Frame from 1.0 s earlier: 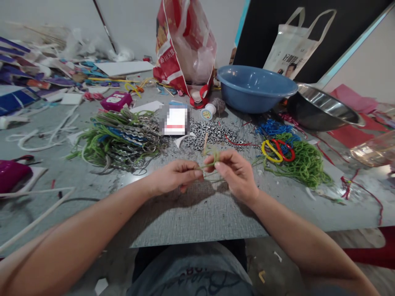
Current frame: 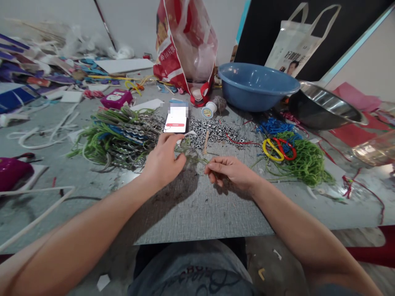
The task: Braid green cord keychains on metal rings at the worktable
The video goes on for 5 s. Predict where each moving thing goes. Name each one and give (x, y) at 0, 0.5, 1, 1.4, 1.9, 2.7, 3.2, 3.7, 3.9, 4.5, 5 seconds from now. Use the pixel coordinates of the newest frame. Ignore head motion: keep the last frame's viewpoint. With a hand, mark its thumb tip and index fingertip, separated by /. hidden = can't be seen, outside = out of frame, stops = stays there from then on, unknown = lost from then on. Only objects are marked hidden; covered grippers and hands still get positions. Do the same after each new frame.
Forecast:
green cord: (193, 152) (195, 153) (194, 159) (206, 172) (208, 172) (210, 175) (212, 172) (205, 179) (209, 179) (210, 167) (217, 140)
gray yarn ball: (220, 104) (220, 104) (220, 104) (220, 104) (220, 104) (220, 104) (224, 110) (232, 121) (222, 103) stops
left hand: (180, 153)/(182, 139) (202, 166)/(201, 168) (178, 141)/(175, 148) (203, 176)/(190, 183) (200, 177)/(200, 179) (203, 178)/(204, 183) (197, 165)/(203, 162) (194, 160)/(197, 167) (192, 170)/(195, 170) (201, 177)/(197, 182) (190, 152)/(189, 161)
right hand: (207, 165)/(207, 174) (203, 170)/(208, 181) (214, 161)/(217, 172) (229, 136)/(227, 152) (222, 151)/(220, 153) (213, 113)/(213, 116) (246, 84)/(236, 87) (213, 165)/(200, 158) (223, 152)/(215, 145) (219, 154)/(220, 158) (259, 128)/(259, 131)

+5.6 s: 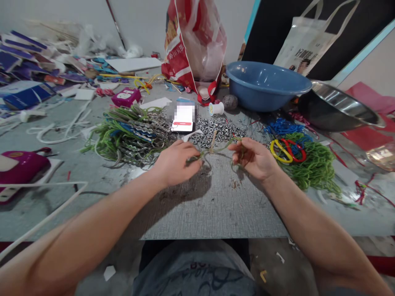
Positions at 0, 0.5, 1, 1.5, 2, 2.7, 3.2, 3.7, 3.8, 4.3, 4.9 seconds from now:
green cord: (215, 151) (212, 164) (210, 162) (210, 153) (213, 150) (209, 124) (203, 151) (187, 154) (188, 155) (217, 168) (228, 161)
left hand: (201, 158)/(199, 156) (216, 171)/(218, 170) (207, 162)/(203, 170) (193, 146)/(192, 151) (185, 135)/(187, 146) (144, 104)/(150, 130) (172, 118)/(179, 140) (212, 166)/(223, 162) (212, 163)/(220, 162) (212, 168)/(208, 175) (208, 157)/(202, 161)
right hand: (241, 141)/(240, 145) (215, 169)/(217, 172) (217, 167)/(220, 169) (222, 162)/(225, 166) (241, 141)/(242, 146) (260, 137)/(262, 139) (235, 143)/(237, 150) (209, 178)/(211, 181) (210, 174)/(210, 177) (226, 153)/(224, 158) (275, 148)/(283, 142)

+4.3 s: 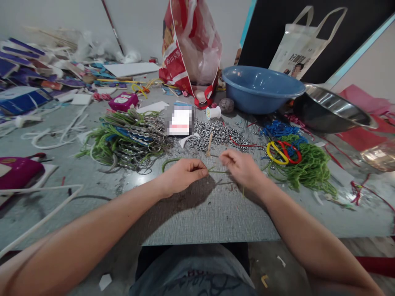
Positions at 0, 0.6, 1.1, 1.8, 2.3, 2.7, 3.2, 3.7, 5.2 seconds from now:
green cord: (214, 171) (224, 164) (222, 164) (217, 159) (191, 167) (191, 166) (201, 153) (200, 153) (181, 159)
red and yellow scissors: (283, 150) (276, 151) (281, 131) (266, 146) (233, 181) (235, 181) (233, 179) (234, 177) (277, 149)
left hand: (208, 171)/(205, 179) (204, 160)/(198, 165) (203, 160)/(200, 165) (199, 155)/(197, 160) (194, 149)/(193, 153) (193, 147)/(193, 152) (199, 155)/(200, 160) (199, 155)/(200, 161) (209, 182)/(208, 184)
right hand: (223, 156)/(221, 161) (271, 150)/(279, 144) (275, 135)/(283, 128) (257, 143)/(252, 138) (226, 189)/(218, 188) (227, 186)/(219, 188) (225, 185)/(218, 188) (225, 181)/(221, 185) (232, 138)/(226, 139)

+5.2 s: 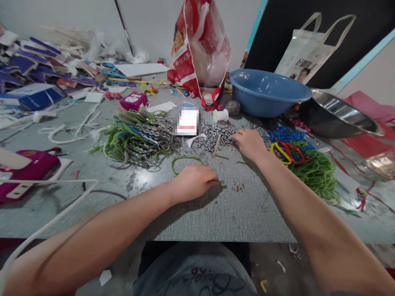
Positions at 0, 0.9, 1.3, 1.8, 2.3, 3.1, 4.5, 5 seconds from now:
green cord: (188, 158) (214, 152) (217, 155) (218, 159) (214, 166) (183, 159) (221, 140) (230, 154)
left hand: (216, 182)/(214, 184) (213, 154)/(213, 158) (215, 160)/(219, 161) (217, 162)/(215, 163) (218, 166)/(216, 169) (227, 177)/(224, 183) (180, 124)/(185, 133) (199, 158)/(197, 159)
right hand: (239, 139)/(232, 140) (218, 155)/(218, 156) (214, 161)/(218, 157) (213, 162)/(220, 147) (217, 166)/(214, 168) (218, 169)/(220, 172) (245, 137)/(247, 151) (262, 129)/(260, 145)

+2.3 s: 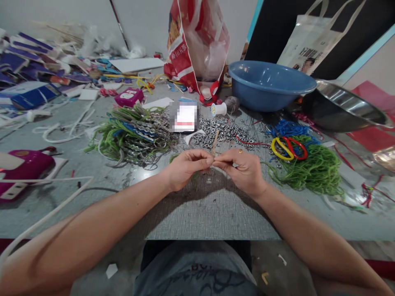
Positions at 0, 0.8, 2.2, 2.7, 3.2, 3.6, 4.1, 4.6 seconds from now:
green cord: (211, 164) (178, 157) (218, 136) (228, 150) (212, 165) (216, 151) (209, 166) (210, 169)
left hand: (216, 163)/(213, 166) (225, 175)/(222, 180) (175, 119)/(180, 129) (196, 155)/(195, 156) (220, 168)/(221, 163) (202, 155)/(201, 160) (208, 166)/(217, 151) (210, 164)/(210, 171)
right hand: (214, 163)/(212, 165) (214, 166)/(217, 169) (244, 132)/(246, 147) (262, 123)/(260, 140) (212, 170)/(219, 179) (235, 145)/(240, 155) (214, 164)/(219, 171) (211, 165)/(214, 171)

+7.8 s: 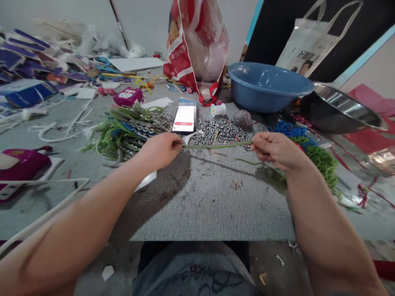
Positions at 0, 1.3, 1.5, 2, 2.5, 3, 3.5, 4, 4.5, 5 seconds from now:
green cord: (216, 146) (211, 159) (210, 157) (209, 162) (211, 163) (213, 165) (214, 165) (213, 162) (218, 161) (212, 153)
gray yarn ball: (243, 119) (243, 119) (243, 119) (243, 119) (243, 119) (243, 119) (243, 119) (246, 122) (257, 79) hidden
left hand: (180, 144)/(182, 142) (204, 159)/(198, 167) (201, 156)/(196, 164) (210, 166)/(215, 151) (209, 168)/(208, 174) (215, 163)/(216, 166) (217, 167)/(216, 172) (215, 160)/(209, 170) (213, 164)/(209, 174) (219, 168)/(212, 177)
right hand: (249, 140)/(252, 152) (225, 153)/(229, 160) (232, 146)/(234, 153) (216, 164)/(220, 171) (223, 162)/(224, 165) (211, 169)/(216, 175) (209, 168)/(216, 162) (237, 124)/(243, 117) (251, 94)/(265, 70) (216, 143)/(205, 140)

